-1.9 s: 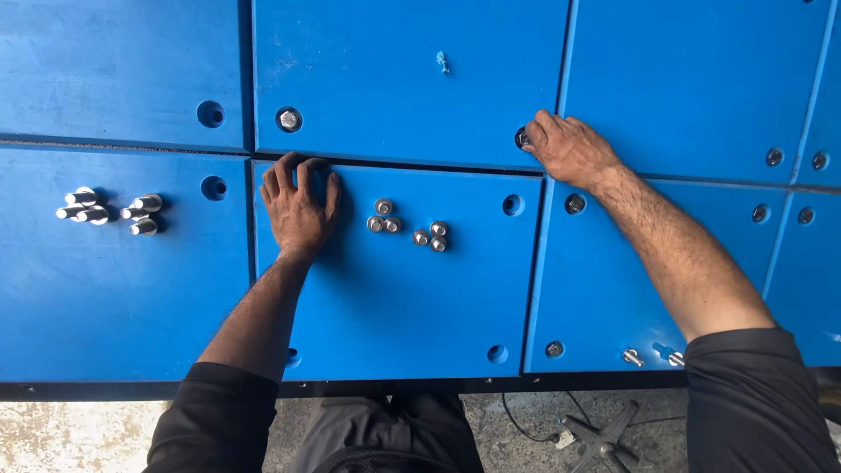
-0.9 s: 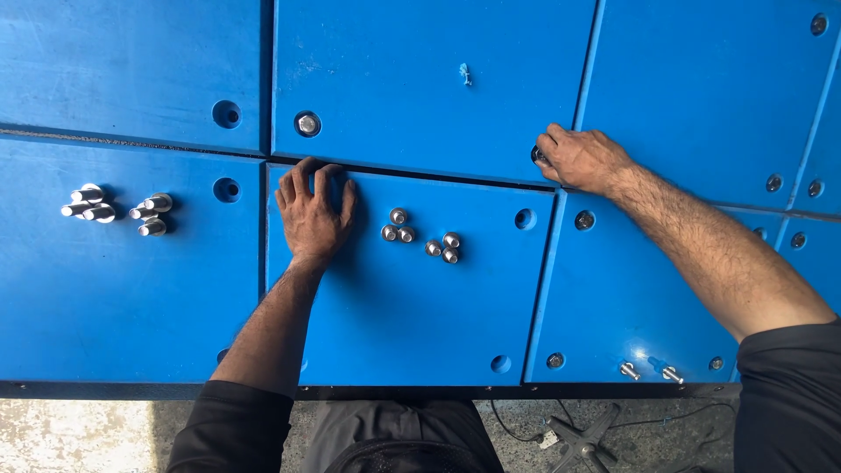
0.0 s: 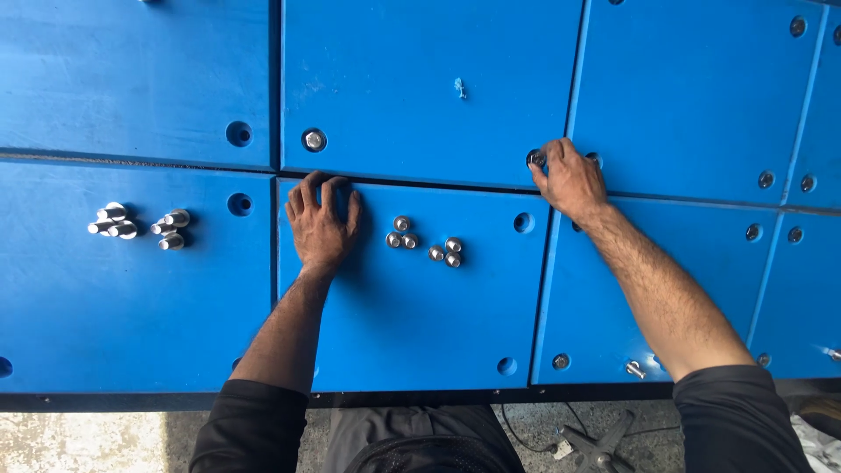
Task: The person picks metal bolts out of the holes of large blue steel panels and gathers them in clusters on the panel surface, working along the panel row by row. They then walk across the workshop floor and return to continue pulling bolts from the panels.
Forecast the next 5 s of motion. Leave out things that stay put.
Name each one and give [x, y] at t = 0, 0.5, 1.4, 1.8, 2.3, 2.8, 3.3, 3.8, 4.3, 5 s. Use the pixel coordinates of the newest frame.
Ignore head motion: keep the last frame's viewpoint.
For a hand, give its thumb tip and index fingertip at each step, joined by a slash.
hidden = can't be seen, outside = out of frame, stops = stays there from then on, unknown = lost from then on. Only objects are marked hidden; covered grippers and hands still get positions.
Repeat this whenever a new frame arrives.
blue square panel: [410, 289] [410, 289] [410, 289] [410, 289] [405, 278] [408, 274] [407, 277] [423, 274] [424, 267] [428, 257]
left hand: [356, 197]/[341, 180] [355, 196]/[340, 180] [354, 196]/[340, 180] [356, 221]/[341, 197] [319, 398]/[307, 366] [319, 387]/[309, 368] [318, 385]/[308, 367] [305, 382]/[311, 368] [319, 379]/[314, 371] [314, 384]/[310, 369]
right hand: [533, 168]/[550, 154] [534, 172]/[545, 157] [545, 168]/[553, 153] [505, 302]/[521, 277] [500, 390]/[508, 368] [500, 386]/[511, 367] [499, 384]/[510, 368] [503, 386]/[514, 366] [504, 387]/[516, 361] [504, 386]/[513, 358]

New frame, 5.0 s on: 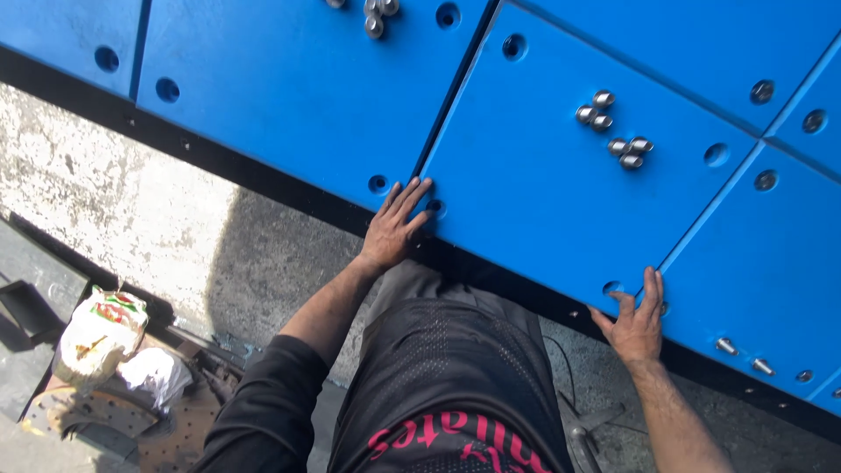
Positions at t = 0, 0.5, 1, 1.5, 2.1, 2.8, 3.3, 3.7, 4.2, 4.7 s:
blue square panel: [578, 160] [587, 165] [585, 168] [556, 167] [562, 173] [574, 171] stops
steel hex bolt: [586, 114] [586, 114] [586, 114] [586, 114] [586, 114] [586, 114] [587, 111] [536, 100] [498, 29] [504, 36]
steel hex bolt: [632, 160] [632, 160] [632, 160] [632, 160] [632, 160] [632, 160] [673, 172] [720, 149] stops
left hand: [423, 235]/[428, 218] [426, 229]/[429, 214] [422, 227]/[431, 215] [418, 228]/[430, 209] [437, 235]/[441, 214] [464, 224]/[463, 192] [597, 119]/[602, 102] [553, 98]/[542, 88] [504, 40]/[501, 24] [506, 29]/[503, 28]
right hand: [589, 313]/[618, 289] [588, 309]/[612, 290] [589, 310]/[612, 294] [587, 306]/[606, 294] [594, 309]/[614, 300] [626, 238]/[642, 233] [655, 167]/[671, 165] [713, 160]/[728, 143] [708, 159]/[720, 146] [705, 161]/[718, 144]

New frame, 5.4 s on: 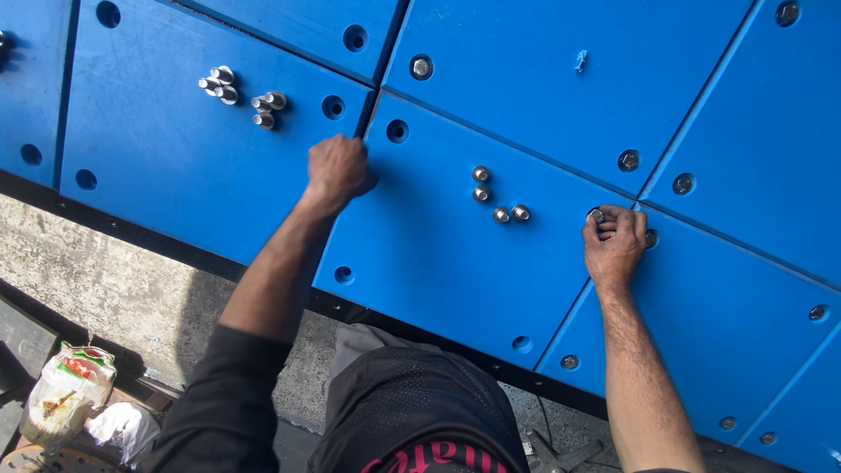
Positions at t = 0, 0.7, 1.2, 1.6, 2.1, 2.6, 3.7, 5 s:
left hand: [357, 166]/[351, 172] [389, 131]/[389, 117] [386, 134]/[382, 118] [386, 135]/[392, 118] [386, 139]/[397, 131] [392, 139]/[398, 130] stops
right hand: [590, 222]/[603, 212] [590, 222]/[599, 214] [590, 224]/[609, 220] [595, 212]/[612, 227] [595, 214]/[608, 230] [598, 212]/[609, 232] [598, 218]/[617, 227] [588, 226]/[603, 212]

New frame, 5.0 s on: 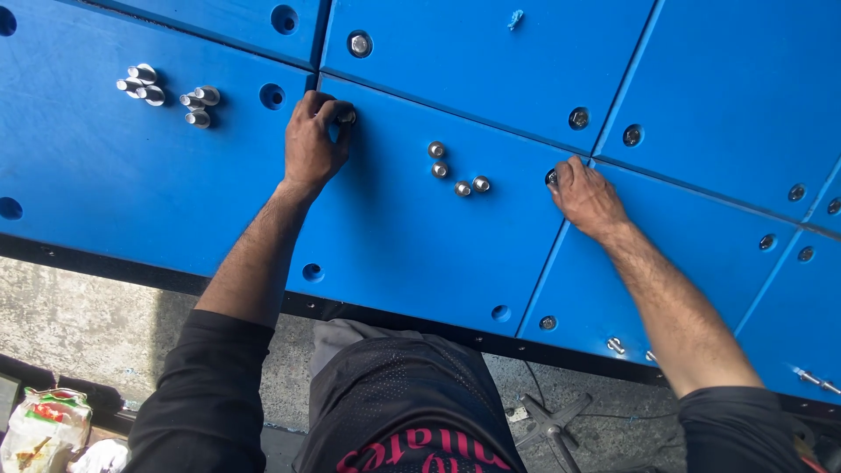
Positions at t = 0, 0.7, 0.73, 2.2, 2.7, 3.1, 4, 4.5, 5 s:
steel hex bolt: [440, 169] [440, 169] [440, 169] [440, 169] [440, 169] [440, 169] [326, 274] [298, 293] [278, 301]
steel hex bolt: [482, 184] [482, 184] [482, 184] [482, 184] [482, 184] [482, 184] [515, 315] [502, 322] [507, 312]
left hand: [345, 123]/[347, 109] [350, 122]/[348, 109] [351, 121]/[348, 110] [351, 124]/[347, 111] [343, 127]/[367, 117] [393, 175]/[395, 154] [328, 275]/[330, 270] [304, 299]/[300, 289] [280, 307]/[277, 297]
right hand: [553, 188]/[565, 172] [550, 183]/[569, 175] [550, 183]/[569, 176] [551, 183]/[569, 171] [553, 185]/[569, 174] [550, 171]/[566, 182] [511, 319]/[514, 307] [496, 325]/[503, 315] [501, 318]/[510, 309]

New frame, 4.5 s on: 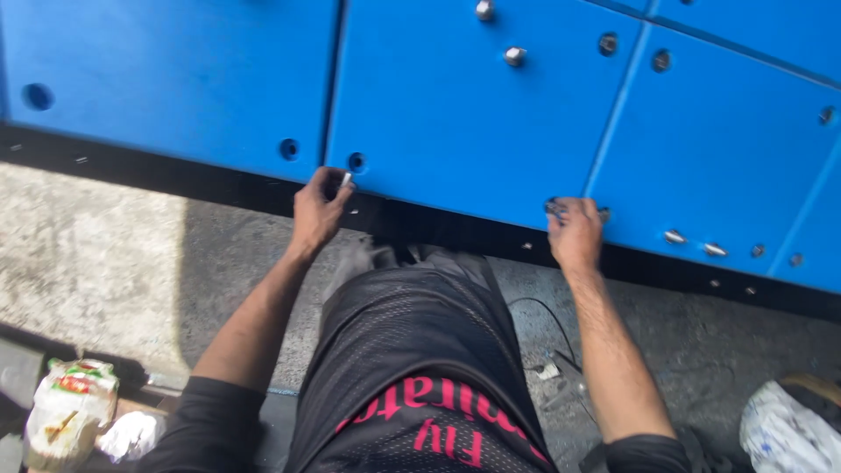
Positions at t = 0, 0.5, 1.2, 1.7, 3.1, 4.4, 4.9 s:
steel hex bolt: [344, 183] [324, 194] [329, 192] [323, 191] [364, 158] stops
left hand: [353, 183]/[347, 177] [328, 195]/[323, 188] [335, 192]/[330, 187] [329, 194]/[325, 188] [357, 169]/[360, 154] [363, 173]/[365, 162] [361, 169]/[368, 162]
right hand: [551, 215]/[558, 202] [554, 210]/[563, 200] [557, 198]/[573, 208] [554, 201]/[570, 215] [549, 206]/[574, 206] [556, 202]/[571, 212] [552, 211]/[574, 203]

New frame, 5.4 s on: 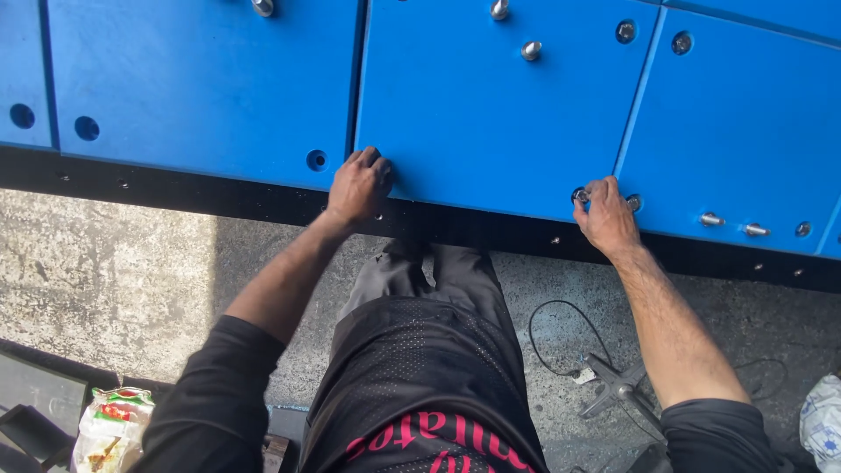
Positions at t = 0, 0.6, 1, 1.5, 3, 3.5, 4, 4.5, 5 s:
left hand: [387, 176]/[383, 166] [390, 167]/[377, 162] [385, 186]/[389, 170] [389, 174]/[387, 161] [384, 177]/[381, 163] [353, 193]/[353, 149] [345, 191]/[350, 151] stops
right hand: [576, 203]/[593, 190] [575, 200]/[593, 193] [577, 189]/[600, 193] [575, 196]/[595, 197] [568, 190]/[587, 199] [373, 172]/[382, 159] [378, 183]/[374, 166] [376, 174]/[389, 163] [370, 164]/[386, 168]

